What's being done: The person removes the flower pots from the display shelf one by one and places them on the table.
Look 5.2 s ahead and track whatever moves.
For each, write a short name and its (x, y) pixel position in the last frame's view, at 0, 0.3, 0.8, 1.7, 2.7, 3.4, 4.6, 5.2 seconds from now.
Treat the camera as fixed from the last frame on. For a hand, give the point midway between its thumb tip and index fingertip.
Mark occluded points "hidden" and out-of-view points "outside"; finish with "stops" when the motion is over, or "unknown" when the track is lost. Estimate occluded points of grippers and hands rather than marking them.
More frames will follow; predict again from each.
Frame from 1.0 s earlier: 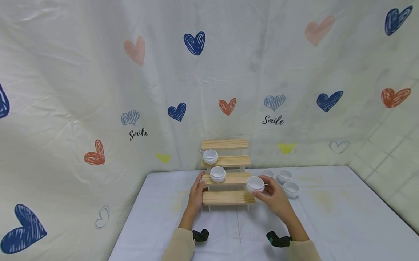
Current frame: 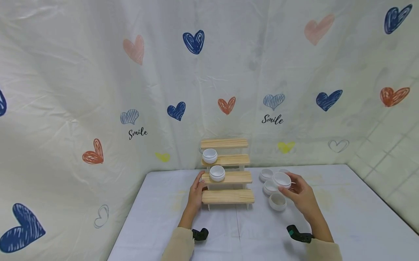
small white flower pot: (282, 181) (288, 183) (296, 187) (298, 197) (297, 201) stops
right hand: (288, 182) (295, 182) (303, 187) (306, 197) (304, 201) stops

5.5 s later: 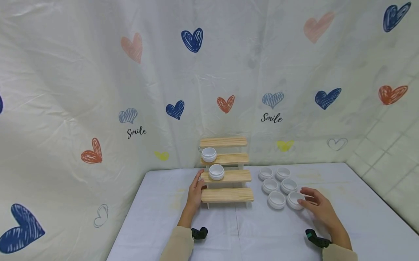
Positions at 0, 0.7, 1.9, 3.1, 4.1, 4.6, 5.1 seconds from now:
right hand: (306, 195) (303, 179) (258, 183) (233, 172) (223, 171) stops

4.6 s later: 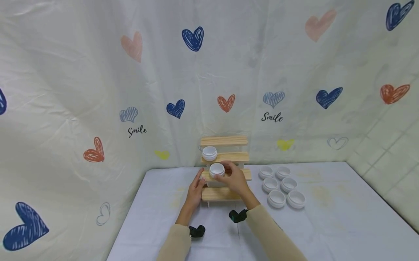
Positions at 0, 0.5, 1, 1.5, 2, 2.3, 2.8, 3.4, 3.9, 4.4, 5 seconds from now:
small white flower pot: (217, 171) (218, 172) (222, 170) (223, 170) (225, 172) (225, 173) (230, 175) (235, 179) (238, 184) (241, 188) (249, 193)
right hand: (223, 169) (224, 170) (227, 168) (229, 168) (229, 171) (230, 172) (235, 175) (240, 179) (243, 184) (246, 188) (254, 193)

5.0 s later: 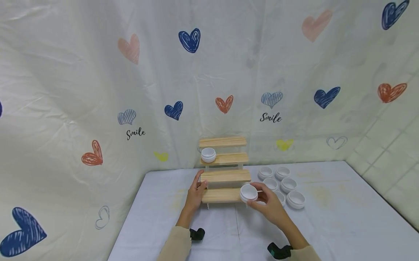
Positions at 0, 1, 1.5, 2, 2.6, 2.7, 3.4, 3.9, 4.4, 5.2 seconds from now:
small white flower pot: (249, 194) (257, 202) (263, 205) (268, 210) (275, 211) (276, 212) (278, 213) stops
right hand: (254, 194) (265, 202) (271, 206) (277, 211) (284, 213) (285, 213) (287, 215) stops

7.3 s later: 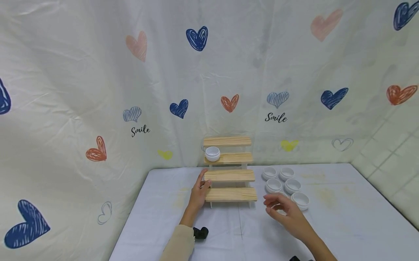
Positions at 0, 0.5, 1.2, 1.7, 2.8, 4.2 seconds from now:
right hand: (271, 204) (249, 189) (237, 165) (230, 159) (221, 153) (217, 154)

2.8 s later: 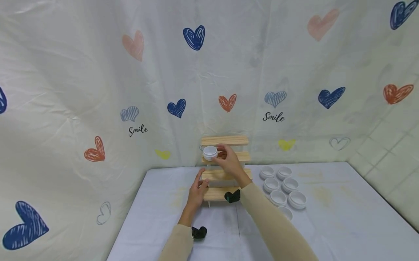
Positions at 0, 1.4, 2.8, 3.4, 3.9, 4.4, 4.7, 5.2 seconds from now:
small white flower pot: (210, 153) (210, 153) (216, 150) (218, 151) (220, 152) (223, 157) (225, 162) (230, 169)
right hand: (219, 152) (215, 153) (221, 150) (223, 150) (225, 152) (229, 157) (231, 162) (236, 168)

